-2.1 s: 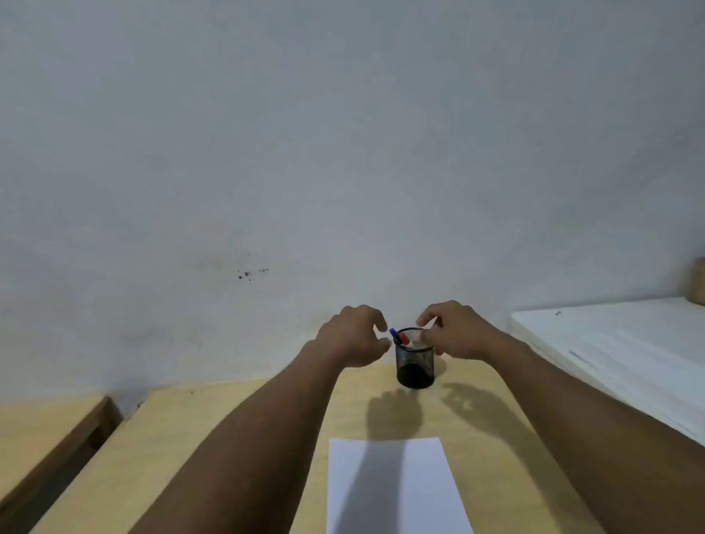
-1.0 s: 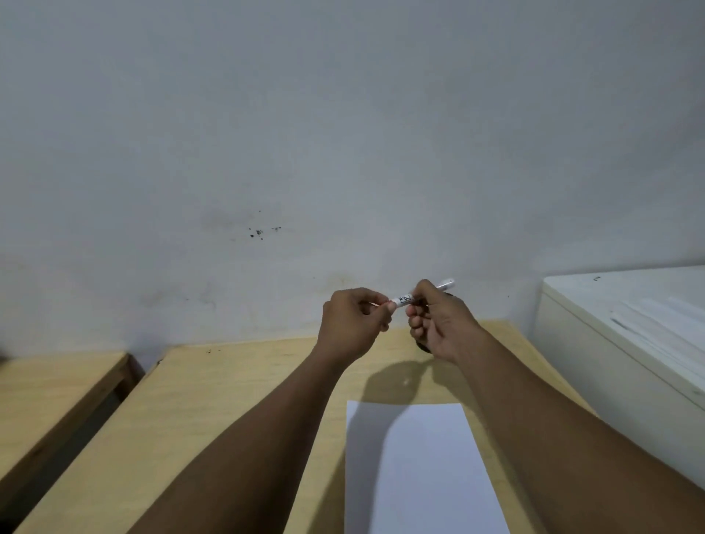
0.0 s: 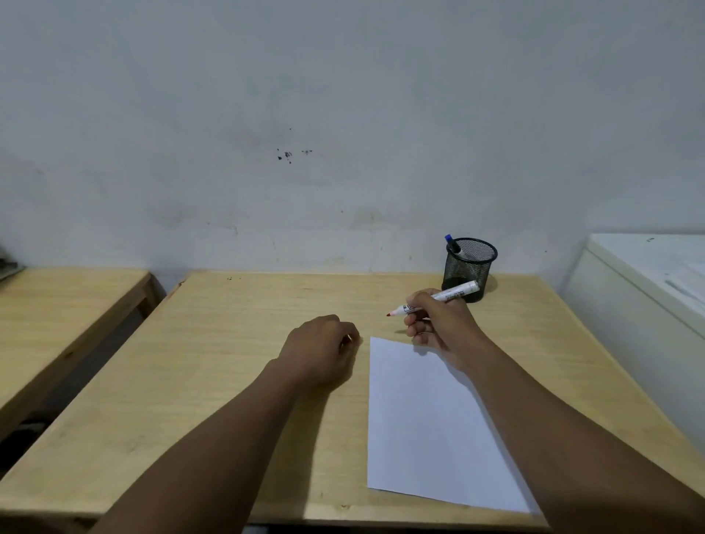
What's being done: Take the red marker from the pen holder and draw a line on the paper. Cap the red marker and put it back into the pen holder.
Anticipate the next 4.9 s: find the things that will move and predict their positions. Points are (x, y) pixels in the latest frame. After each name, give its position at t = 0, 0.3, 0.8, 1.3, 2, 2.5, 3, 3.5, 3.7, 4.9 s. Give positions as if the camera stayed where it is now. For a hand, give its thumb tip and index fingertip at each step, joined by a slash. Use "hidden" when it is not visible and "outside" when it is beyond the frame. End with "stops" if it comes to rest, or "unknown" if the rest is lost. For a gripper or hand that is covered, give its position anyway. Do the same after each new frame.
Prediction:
red marker: (434, 298) (435, 291) (435, 298) (432, 308) (409, 324) (416, 320) (432, 290) (443, 268) (439, 269) (460, 239)
red marker cap: (348, 340) (347, 331) (341, 331) (346, 334) (346, 334) (346, 334) (347, 312) (391, 271) (390, 271) (431, 227)
left hand: (353, 340)/(359, 339) (356, 335)/(356, 340) (345, 336)/(349, 340) (383, 359)/(358, 313) (379, 370)/(347, 311) (379, 371)/(349, 315) (344, 305)/(345, 310) (385, 268)/(389, 272) (383, 266)/(388, 271) (426, 223)/(428, 228)
right hand: (409, 304)/(408, 306) (409, 296)/(409, 299) (410, 304)/(410, 305) (403, 314)/(398, 316) (381, 336)/(384, 337) (390, 328)/(388, 333) (406, 287)/(403, 290) (419, 266)/(412, 271) (415, 265)/(412, 268) (487, 264)/(501, 256)

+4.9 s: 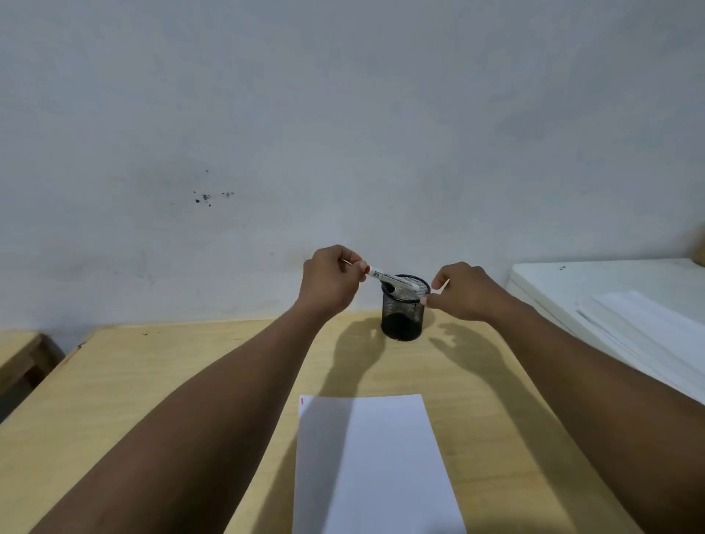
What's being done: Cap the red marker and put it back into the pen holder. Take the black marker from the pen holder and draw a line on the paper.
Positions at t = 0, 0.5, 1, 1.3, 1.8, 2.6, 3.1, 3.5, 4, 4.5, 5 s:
red marker: (392, 280) (404, 299) (397, 275) (408, 296) (401, 298) stops
black marker: (400, 302) (400, 302) (400, 302) (399, 300) (399, 298) (349, 277) (357, 333) (357, 368) (349, 374) (352, 372) (367, 326)
red marker cap: (363, 268) (391, 286) (380, 254) (401, 280) (395, 285) stops
black marker cap: (389, 286) (389, 286) (389, 286) (389, 285) (390, 283) (308, 286) (274, 387) (277, 392) (279, 393) (278, 393) (279, 340)
left hand: (359, 263)/(361, 269) (392, 283)/(394, 281) (383, 253)/(381, 256) (407, 283)/(402, 277) (386, 274)/(385, 277) (305, 282)/(303, 292) (276, 395)/(285, 392) (308, 402)/(293, 381) (314, 419)/(293, 378) (314, 419)/(292, 383) (278, 335)/(279, 340)
right hand: (421, 301)/(434, 292) (426, 293)/(425, 290) (401, 282)/(401, 280) (419, 285)/(418, 282) (422, 292)/(418, 290) (337, 267)/(336, 282) (342, 338)/(334, 339) (332, 373)/(330, 381) (318, 383)/(326, 387) (321, 382)/(327, 386) (349, 322)/(342, 326)

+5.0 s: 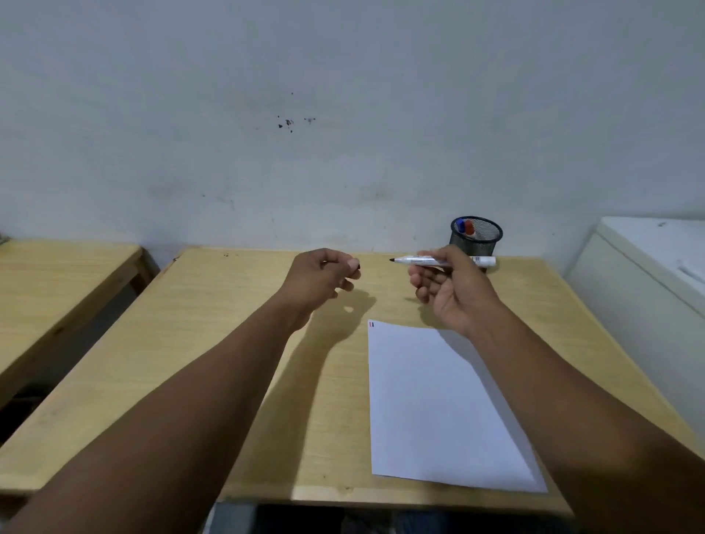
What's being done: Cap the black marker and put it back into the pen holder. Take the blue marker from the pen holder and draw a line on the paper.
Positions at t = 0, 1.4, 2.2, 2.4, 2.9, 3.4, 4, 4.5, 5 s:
black marker: (444, 261) (468, 214) (476, 240) stops
blue marker: (466, 236) (466, 236) (466, 236) (473, 236) (470, 196) (435, 226) (427, 298) (422, 301) (414, 303)
black marker cap: (356, 266) (437, 201) (467, 226) stops
blue marker cap: (460, 226) (460, 226) (460, 226) (463, 217) (457, 176) (388, 235) (354, 321) stops
left hand: (354, 262)/(354, 267) (446, 190)/(435, 200) (459, 216)/(458, 213) (458, 222)/(461, 219) (448, 169)/(443, 173) (380, 227)/(380, 242) (366, 330)/(360, 323) (380, 344)/(362, 315) (379, 344)/(362, 313)
right hand: (426, 255)/(419, 258) (503, 230)/(514, 238) (507, 236)/(503, 242) (503, 233)/(500, 239) (467, 198)/(465, 230) (425, 210)/(419, 226) (399, 305)/(402, 307) (395, 308)/(396, 311) (387, 312)/(392, 313)

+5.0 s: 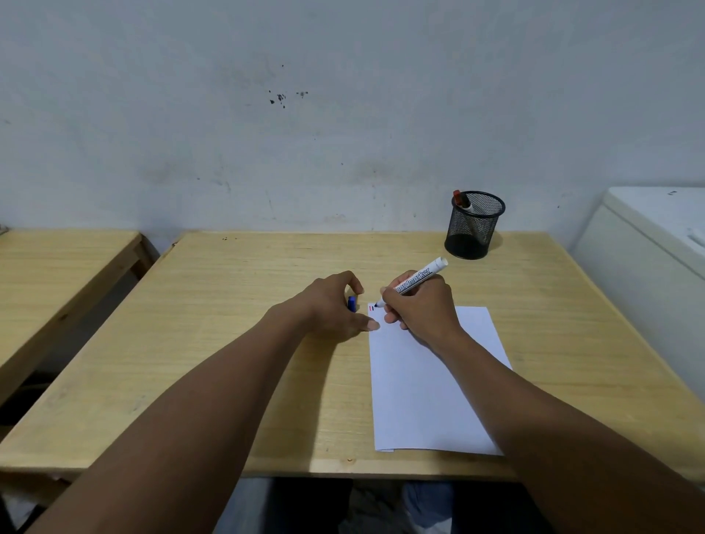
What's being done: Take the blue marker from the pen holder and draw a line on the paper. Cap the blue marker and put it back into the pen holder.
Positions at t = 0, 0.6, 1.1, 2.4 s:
blue marker: (412, 282) (447, 262) (444, 223) (472, 217)
blue marker cap: (352, 303) (352, 303) (373, 234) (463, 195)
left hand: (377, 324)/(361, 294) (368, 310)/(354, 304) (372, 230)/(374, 238) (478, 194)/(466, 184)
right hand: (386, 292)/(390, 292) (414, 258)/(418, 263) (430, 221)/(421, 227) (503, 206)/(505, 213)

